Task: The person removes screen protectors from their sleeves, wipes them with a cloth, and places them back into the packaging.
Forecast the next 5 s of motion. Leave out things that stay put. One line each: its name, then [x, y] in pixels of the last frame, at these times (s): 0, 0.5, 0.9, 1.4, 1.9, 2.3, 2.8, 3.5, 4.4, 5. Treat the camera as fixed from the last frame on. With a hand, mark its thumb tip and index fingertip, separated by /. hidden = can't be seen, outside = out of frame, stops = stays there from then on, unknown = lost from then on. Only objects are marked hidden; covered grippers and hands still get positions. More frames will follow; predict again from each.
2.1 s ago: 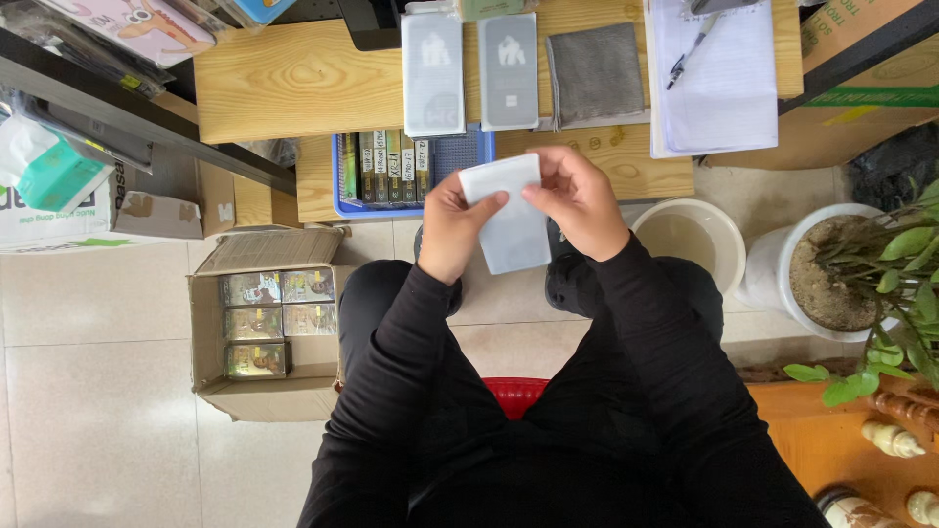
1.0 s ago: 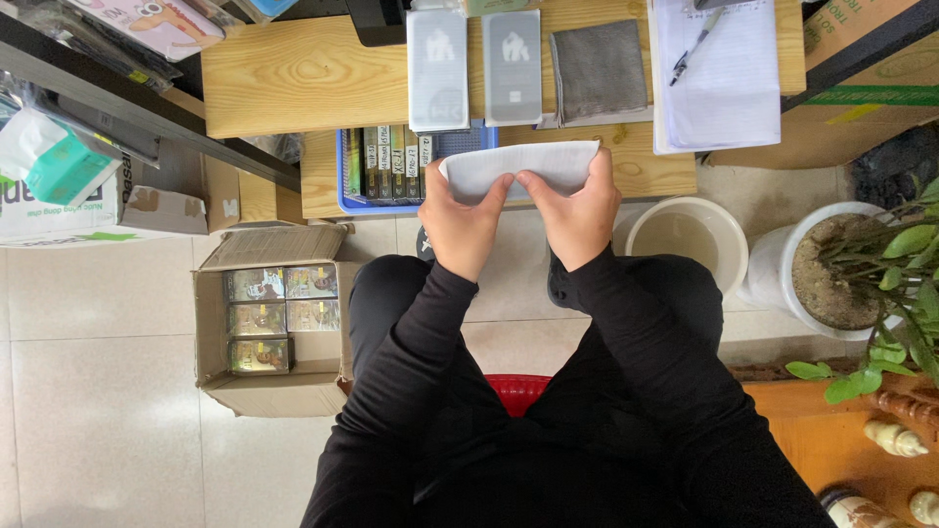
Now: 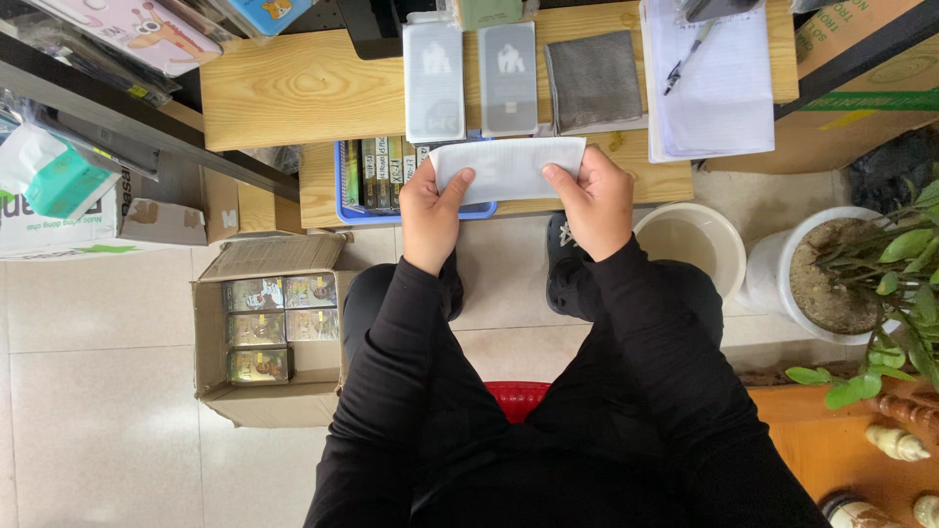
screen protector in frosted white sleeve: [508, 169] [512, 168] [516, 175] [506, 174] [507, 169] [503, 168] [484, 147] [436, 84] [434, 70] [438, 76]
left hand: [471, 173]/[468, 164] [446, 165]/[468, 171] [507, 192]/[466, 173] [503, 190]/[455, 177] [471, 176]/[460, 170] [460, 177]/[450, 171] [480, 176]/[459, 152] [438, 121]/[421, 112] [488, 119]/[446, 87] [423, 51]/[399, 54]
right hand: [566, 174]/[573, 173] [538, 174]/[546, 164] [517, 193]/[563, 167] [517, 185]/[552, 177] [546, 168]/[559, 167] [542, 172]/[556, 181] [510, 194]/[501, 178] [497, 220]/[494, 196] [517, 155]/[528, 133] [497, 139]/[514, 107]

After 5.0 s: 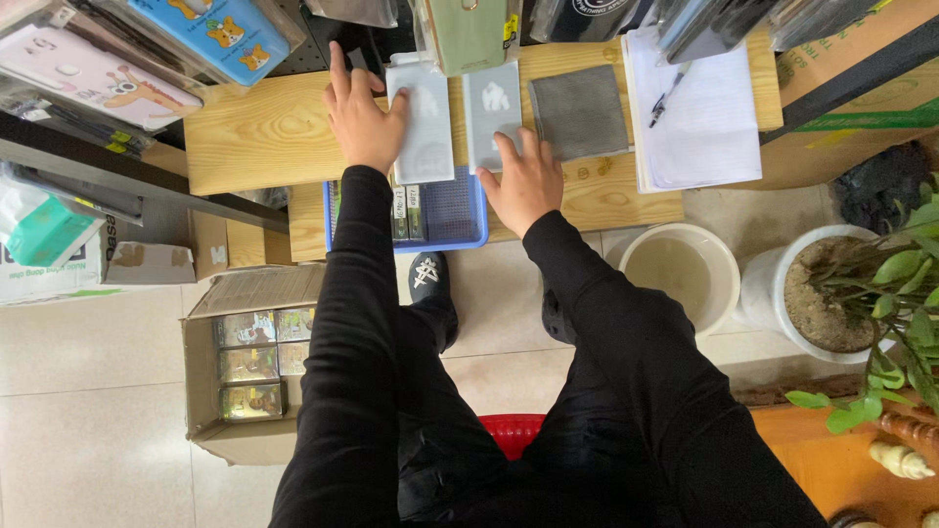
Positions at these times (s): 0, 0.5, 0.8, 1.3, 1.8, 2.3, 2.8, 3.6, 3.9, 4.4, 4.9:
frosted white sleeve: [493, 113] [493, 113] [493, 113] [495, 115] [501, 114] [483, 170] [466, 235] [499, 275] [534, 303] [547, 319] [528, 319]
black glass screen protector with gorilla logo: hidden hidden hidden hidden hidden hidden hidden [512, 198] [559, 221] [625, 171] [546, 227]
left hand: [406, 95]/[381, 99] [396, 117]/[379, 113] [399, 109]/[383, 113] [440, 162]/[436, 165] [517, 241]/[507, 233] [469, 184]/[472, 175] [417, 210]/[505, 211] [469, 231]/[547, 253] [505, 247]/[595, 281] [542, 311]/[602, 299] [500, 242]/[580, 260]
right hand: [483, 177]/[499, 145] [473, 167]/[509, 126] [472, 165]/[509, 123] [478, 164]/[525, 128] [499, 152]/[524, 147] [494, 206]/[501, 204] [471, 272]/[481, 299] [575, 234]/[524, 181] [608, 227]/[533, 180] [708, 140]/[667, 99] [604, 169]/[553, 142]

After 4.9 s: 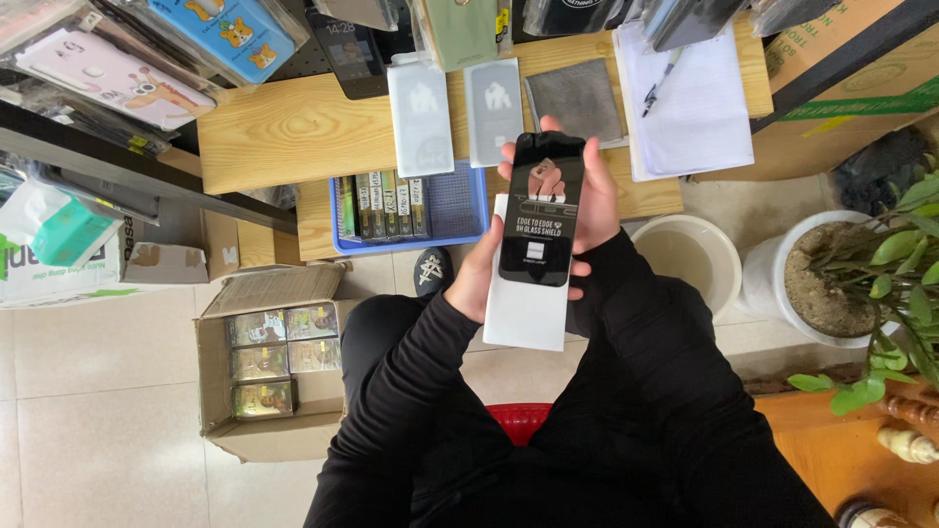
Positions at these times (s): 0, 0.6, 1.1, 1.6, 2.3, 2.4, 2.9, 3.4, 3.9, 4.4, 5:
frosted white sleeve: [527, 298] [477, 299] [465, 288] [457, 292] [402, 254] [404, 254] [457, 257] [423, 262] [423, 263] [469, 190] [420, 262]
black glass screen protector with gorilla logo: [541, 208] [512, 250] [497, 238] [488, 235] [425, 206] [427, 206] [492, 238] [450, 217] [448, 213] [498, 245] [446, 214]
left hand: [496, 221]/[575, 237] [466, 209]/[549, 229] [448, 200]/[530, 213] [443, 195]/[501, 190] [376, 180]/[445, 163] [378, 180]/[446, 162] [453, 201]/[506, 198] [405, 178]/[448, 142] [399, 181]/[445, 146] [469, 209]/[518, 210] [396, 177]/[457, 156]
right hand: [595, 149]/[546, 126] [544, 185]/[507, 167] [524, 224]/[520, 155] [499, 255]/[478, 188] [456, 338]/[422, 295] [457, 336]/[424, 295] [518, 246]/[483, 198] [476, 327]/[437, 269] [460, 340]/[421, 298] [515, 249]/[482, 195] [461, 356]/[422, 308]

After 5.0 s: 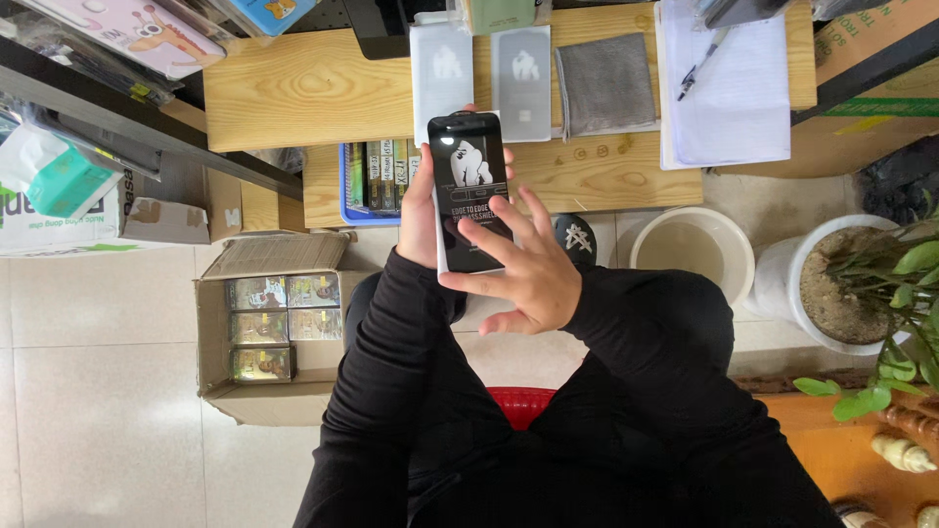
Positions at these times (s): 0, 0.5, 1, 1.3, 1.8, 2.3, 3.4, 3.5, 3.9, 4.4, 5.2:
frosted white sleeve: [440, 242] [449, 276] [493, 166] [512, 178] [502, 178] [479, 171] [446, 123] [427, 121] [393, 104] [392, 114] [450, 229]
black glass screen protector with gorilla logo: [471, 192] [483, 198] [511, 225] [527, 235] [522, 230] [516, 219] [478, 193] [466, 186] [430, 172] stops
left hand: [422, 149]/[489, 131] [436, 152]/[507, 153] [482, 160]/[538, 175] [507, 192]/[559, 203] [506, 184]/[546, 181] [485, 178]/[539, 179] [433, 152]/[493, 140] [414, 140]/[486, 128] [373, 144]/[439, 116] [360, 150]/[394, 111] [360, 149]/[395, 115]
right hand: [478, 343]/[440, 290] [478, 319]/[443, 276] [508, 269]/[477, 219] [539, 244]/[513, 181] [519, 246]/[513, 170] [542, 217]/[540, 143] [529, 231]/[509, 170] [519, 239]/[501, 180] [511, 257]/[481, 206] [499, 295]/[469, 232] [515, 259]/[489, 207]

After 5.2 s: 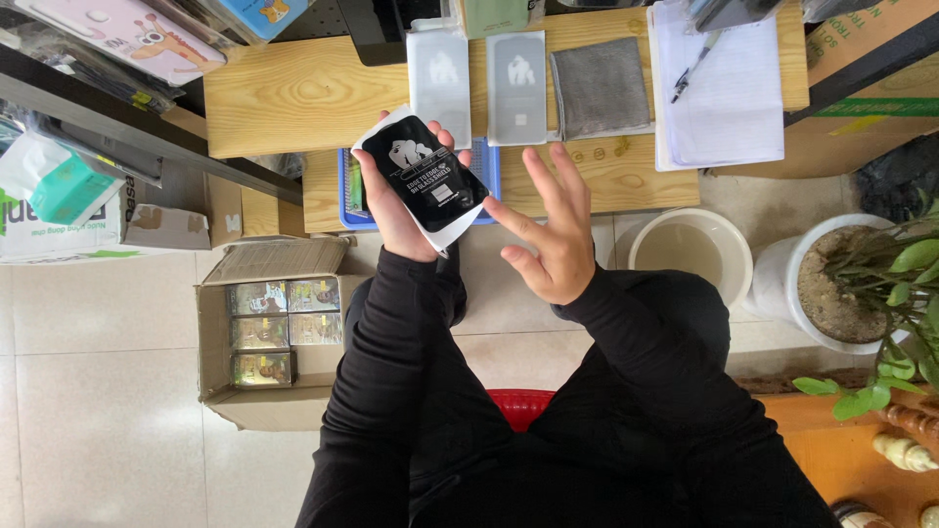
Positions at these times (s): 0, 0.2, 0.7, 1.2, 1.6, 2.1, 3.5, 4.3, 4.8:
frosted white sleeve: [448, 232] [448, 233] [436, 225] [460, 205] [503, 221] [506, 200] [494, 183] stops
black glass screen protector with gorilla logo: [424, 172] [424, 171] [435, 173] [481, 192] [525, 239] [524, 208] [576, 198] stops
left hand: [357, 153]/[392, 120] [356, 152]/[390, 119] [371, 147]/[401, 118] [458, 157]/[461, 122] [536, 216]/[532, 150] [557, 244]/[514, 136] [532, 203]/[506, 150] [536, 207]/[508, 149] [536, 208]/[514, 152]
right hand: [510, 260]/[484, 209] [512, 254]/[490, 201] [486, 296]/[463, 244] [502, 281]/[471, 241] [539, 227]/[511, 187] [555, 193]/[535, 150] [644, 154]/[553, 130] [644, 147]/[548, 147] [636, 161]/[559, 145]

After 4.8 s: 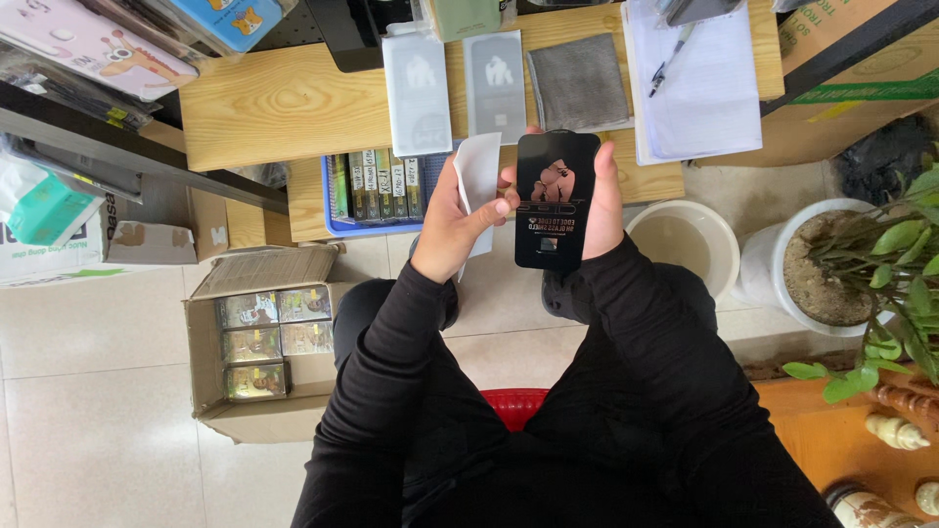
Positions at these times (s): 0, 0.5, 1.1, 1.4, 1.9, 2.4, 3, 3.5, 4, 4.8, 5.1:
frosted white sleeve: [478, 185] [477, 187] [476, 186] [476, 187] [478, 186] [469, 185] [486, 172] [496, 187] [495, 189] [497, 204] [498, 213]
black glass screen protector with gorilla logo: [555, 199] [553, 199] [552, 197] [550, 196] [553, 196] [554, 199] [570, 183] [601, 147] [589, 150] hidden hidden
left hand: [514, 208]/[491, 152] [514, 205]/[489, 151] [513, 203]/[492, 154] [512, 201]/[492, 154] [510, 202]/[494, 156] [456, 173]/[476, 189] [482, 182]/[484, 181] [478, 201]/[495, 185] [485, 199]/[496, 193] [502, 189]/[494, 197] [509, 185]/[505, 191]
right hand: [609, 158]/[534, 145] [607, 154]/[534, 143] [608, 142]/[517, 137] [603, 139]/[517, 144] [608, 143]/[523, 140] [613, 158]/[527, 141] [617, 183]/[564, 124] [693, 121]/[655, 100] [668, 122]/[643, 116] [506, 194]/[507, 157] [508, 192]/[508, 166]

